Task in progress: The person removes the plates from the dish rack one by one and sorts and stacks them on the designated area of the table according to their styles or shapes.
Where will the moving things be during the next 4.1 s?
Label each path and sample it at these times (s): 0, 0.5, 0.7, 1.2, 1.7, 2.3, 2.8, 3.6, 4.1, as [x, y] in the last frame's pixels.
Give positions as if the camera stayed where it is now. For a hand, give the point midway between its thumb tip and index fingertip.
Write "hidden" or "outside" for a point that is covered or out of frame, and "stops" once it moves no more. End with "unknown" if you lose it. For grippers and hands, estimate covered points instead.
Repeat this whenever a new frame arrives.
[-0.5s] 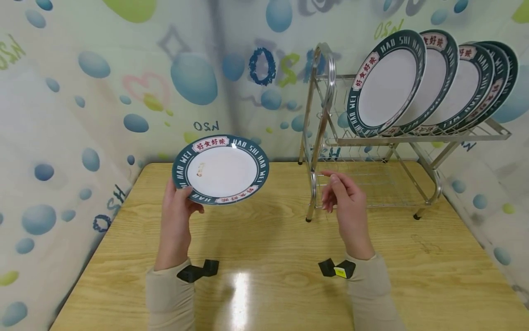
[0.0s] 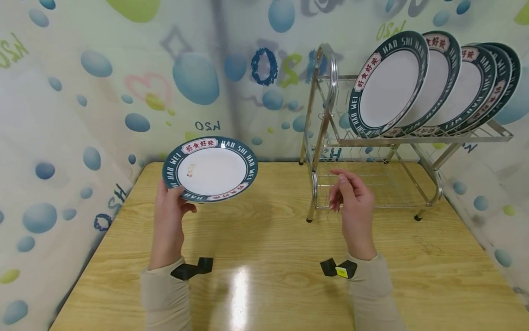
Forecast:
green-rimmed white plate with a stain: [210, 170] [201, 171] [198, 172] [190, 174] [187, 178] [185, 179] [184, 182] [178, 188] [177, 189]
left hand: [173, 177] [164, 179] [162, 179] [156, 182] [157, 189] [158, 193] [157, 197] [154, 202] [155, 202]
right hand: [332, 175] [335, 174] [338, 173] [357, 170] [378, 167] [395, 167] [404, 158] [439, 114] [426, 93]

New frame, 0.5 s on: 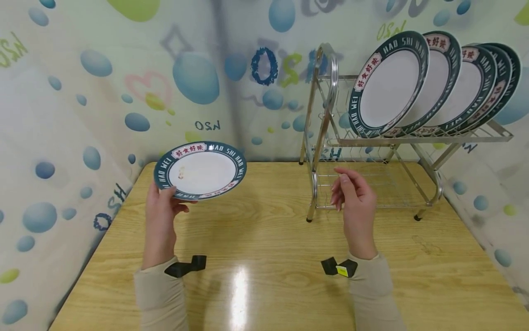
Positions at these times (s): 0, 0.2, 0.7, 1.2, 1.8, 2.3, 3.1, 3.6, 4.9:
green-rimmed white plate with a stain: [201, 171] [198, 172] [190, 174] [187, 177] [185, 178] [184, 181] [178, 187] [177, 189] [174, 194]
left hand: [164, 178] [162, 179] [156, 182] [157, 188] [158, 193] [157, 196] [154, 202] [155, 202] [152, 209]
right hand: [335, 174] [338, 172] [358, 170] [378, 167] [395, 167] [404, 158] [439, 114] [426, 93] [402, 100]

